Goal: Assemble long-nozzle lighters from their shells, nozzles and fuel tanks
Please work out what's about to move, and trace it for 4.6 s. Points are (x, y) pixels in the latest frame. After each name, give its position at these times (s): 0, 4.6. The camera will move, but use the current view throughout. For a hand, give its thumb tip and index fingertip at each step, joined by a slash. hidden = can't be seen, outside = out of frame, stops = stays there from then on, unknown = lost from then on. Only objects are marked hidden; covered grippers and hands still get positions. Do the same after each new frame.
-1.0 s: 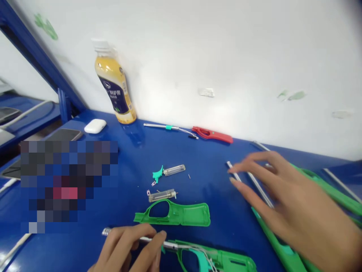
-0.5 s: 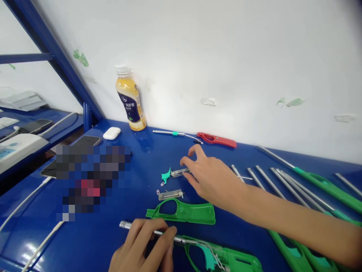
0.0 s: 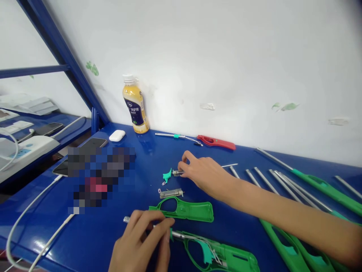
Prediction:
open green lighter body with metal nozzle: (191, 242) outside
clear fuel tank: (180, 173) outside
left hand: (158, 226)/(173, 218) outside
right hand: (190, 175)/(184, 170) outside

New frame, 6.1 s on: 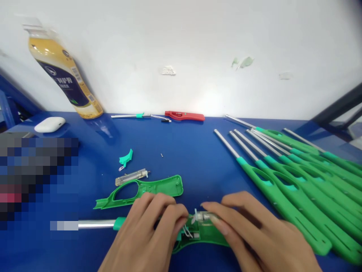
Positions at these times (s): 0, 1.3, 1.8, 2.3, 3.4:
left hand: (172, 217)/(185, 218) (174, 221)/(186, 223) (176, 224)/(190, 216) (171, 220)/(186, 211) (177, 236)/(190, 217)
right hand: (222, 221)/(204, 209) (219, 225)/(202, 210) (221, 225)/(203, 210) (216, 231)/(200, 208) (220, 230)/(201, 211)

